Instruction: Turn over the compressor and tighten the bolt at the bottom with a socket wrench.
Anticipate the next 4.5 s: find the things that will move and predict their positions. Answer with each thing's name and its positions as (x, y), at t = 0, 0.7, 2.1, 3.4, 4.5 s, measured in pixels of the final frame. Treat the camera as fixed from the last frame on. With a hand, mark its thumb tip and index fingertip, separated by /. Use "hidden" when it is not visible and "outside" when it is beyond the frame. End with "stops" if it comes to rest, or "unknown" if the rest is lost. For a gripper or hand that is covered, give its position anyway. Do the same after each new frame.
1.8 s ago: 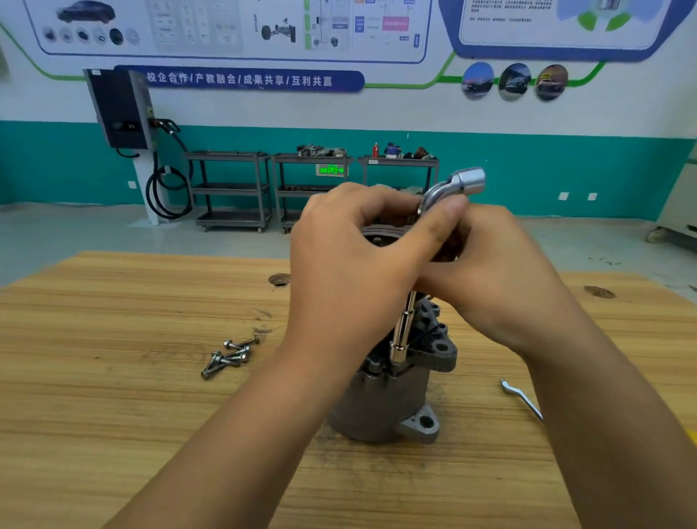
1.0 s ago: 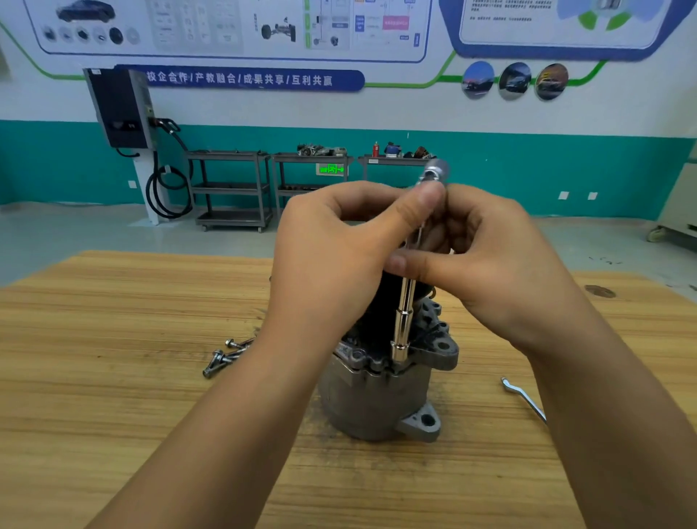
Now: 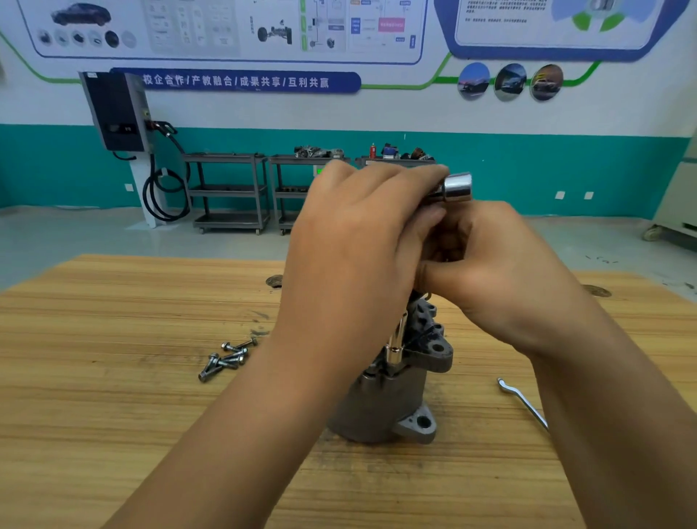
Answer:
L-shaped chrome socket wrench: (405, 300) (447, 186) (395, 267) (401, 289) (401, 269)
left hand: (425, 200)/(431, 159) (474, 190)/(467, 144) (389, 137)/(385, 184) (463, 183)/(466, 161) (396, 159)/(385, 167)
right hand: (391, 272)/(390, 255) (403, 262)/(397, 261) (382, 269)/(368, 250) (379, 272)/(374, 265) (375, 265)/(369, 256)

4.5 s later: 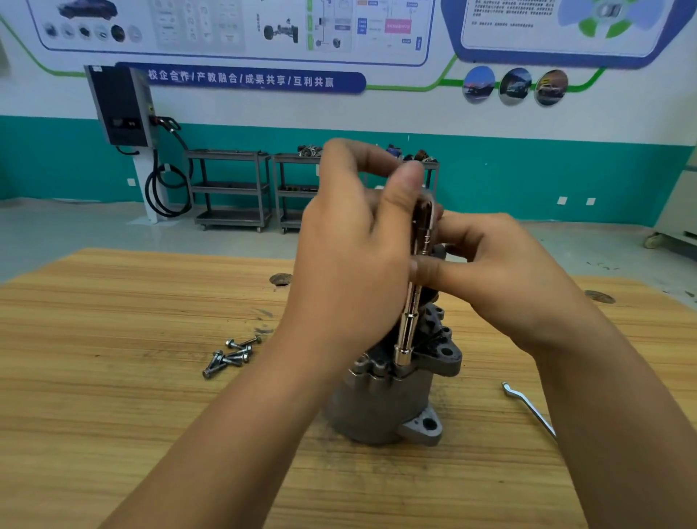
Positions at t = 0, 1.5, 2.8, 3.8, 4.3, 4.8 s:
L-shaped chrome socket wrench: (416, 270) (443, 233) (429, 242) (430, 239) (431, 236) (409, 240)
gray metal compressor with black pulley: (383, 362) (386, 339) (398, 331) stops
short silver bolt: (215, 370) (215, 370) (212, 364) (385, 332) (393, 339) (390, 340)
left hand: (416, 159)/(404, 167) (429, 417)/(319, 285) (220, 367)/(203, 359) (378, 332)/(393, 313) (398, 345)/(403, 313) (397, 348)/(391, 304)
right hand: (389, 266)/(381, 257) (430, 211)/(418, 231) (422, 226)/(400, 233) (422, 222)/(405, 217) (414, 222)/(410, 216) (394, 229)/(394, 212)

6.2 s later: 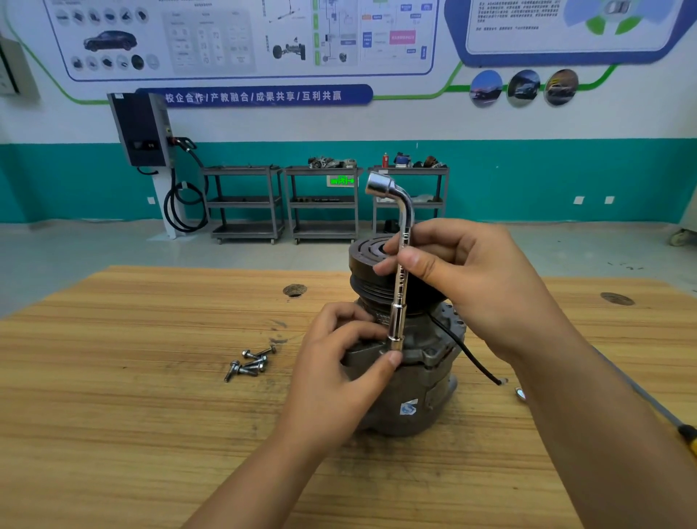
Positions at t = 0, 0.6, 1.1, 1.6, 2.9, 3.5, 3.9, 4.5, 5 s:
L-shaped chrome socket wrench: (403, 262) (408, 266) (400, 266) (396, 266) (406, 269) (402, 268) (401, 270) (413, 272) (399, 269)
left hand: (400, 352)/(398, 339) (412, 324)/(407, 323) (391, 316)/(403, 329) (396, 326)/(406, 327) (399, 333)/(413, 331) (406, 329)/(414, 327) (397, 331)/(411, 331) (406, 329)/(407, 323) (401, 332)/(413, 330)
right hand: (392, 249)/(383, 243) (376, 260)/(405, 254) (388, 263)/(378, 258) (388, 262)/(374, 252) (385, 276)/(379, 270) (385, 276)/(382, 264) (385, 271)/(374, 267) (391, 279)/(380, 280) (389, 272)/(375, 269)

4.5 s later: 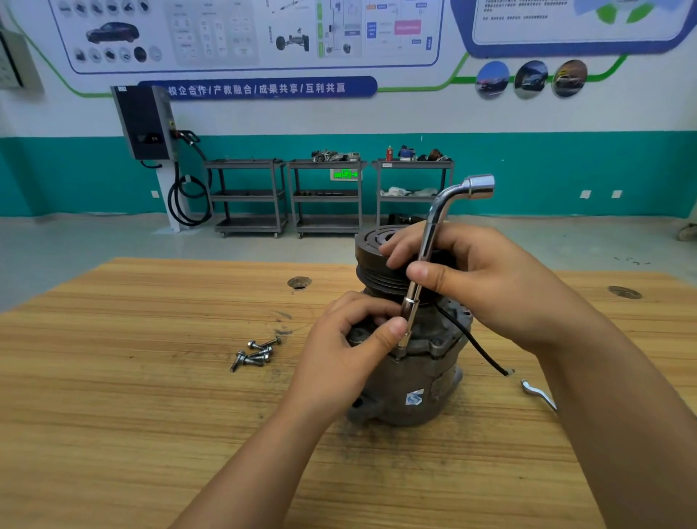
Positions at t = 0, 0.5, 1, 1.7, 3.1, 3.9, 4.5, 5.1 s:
L-shaped chrome socket wrench: (421, 262) (407, 258) (412, 261) (408, 261) (409, 258) (415, 266) (403, 267) (433, 239)
left hand: (413, 319)/(414, 313) (408, 321)/(420, 320) (404, 320)/(415, 318) (414, 313)/(415, 326) (406, 152)/(419, 175) (448, 142)/(480, 200) (290, 263)/(297, 271) (250, 357)/(244, 352)
right hand: (398, 268)/(387, 268) (396, 261)/(383, 258) (394, 261)/(386, 257) (390, 257)/(386, 249) (390, 268)/(402, 269) (400, 267)/(394, 258) (385, 262)/(386, 265) (423, 220)/(408, 245)

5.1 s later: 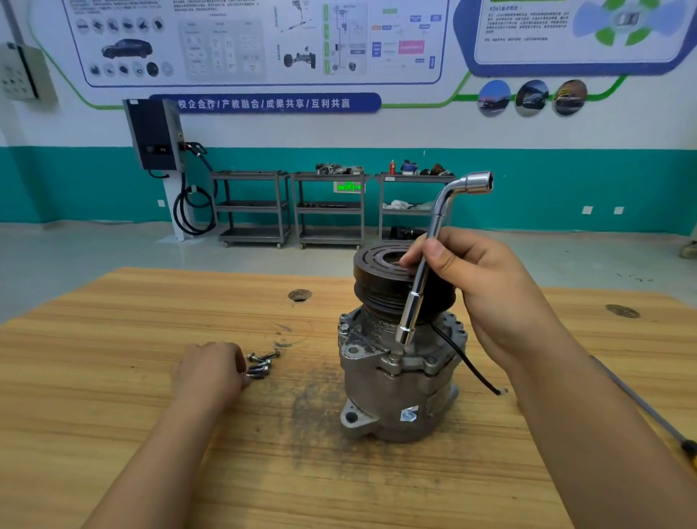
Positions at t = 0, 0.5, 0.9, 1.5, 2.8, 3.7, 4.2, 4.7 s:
L-shaped chrome socket wrench: (426, 260) (429, 260) (467, 233) (472, 236) (454, 273) (438, 271) stops
short silver bolt: (242, 374) (313, 310) (423, 331) (430, 339) (435, 361) stops
left hand: (249, 369)/(243, 364) (312, 306)/(307, 303) (426, 336)/(431, 315) (430, 345)/(437, 327) (436, 359)/(437, 340) (423, 340)/(433, 333) (441, 337)/(441, 320) (450, 342)/(442, 325)
right hand: (417, 241)/(402, 265) (427, 242)/(406, 263) (467, 221)/(448, 233) (456, 230)/(457, 226) (443, 272)/(440, 251) (411, 264)/(426, 266) (443, 264)/(418, 268) (412, 274)/(416, 271)

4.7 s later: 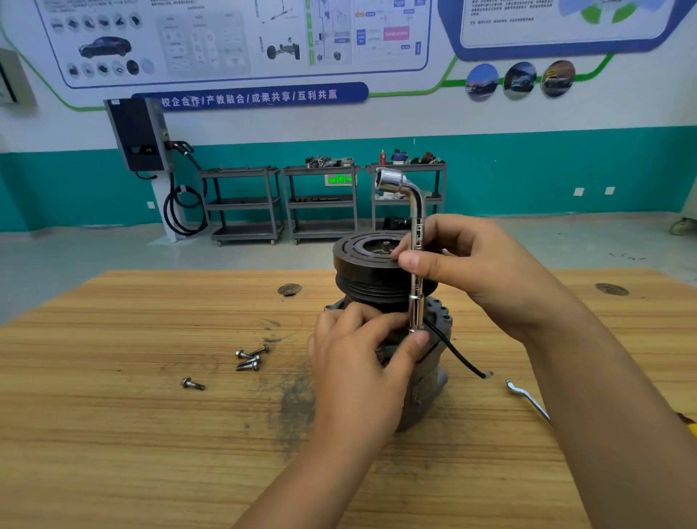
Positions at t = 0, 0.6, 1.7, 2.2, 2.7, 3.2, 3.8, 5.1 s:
left hand: (431, 327)/(425, 311) (402, 281)/(394, 279) (444, 228)/(421, 232) (416, 225)/(439, 229) (434, 226)/(433, 235) (437, 230)/(438, 240) (425, 227)/(439, 230) (431, 231)/(437, 234)
right hand: (389, 260)/(395, 258) (411, 276)/(402, 264) (401, 280)/(399, 261) (418, 274)/(391, 261) (412, 281)/(389, 257) (409, 280)/(395, 267) (418, 276)/(397, 272) (415, 286)/(405, 277)

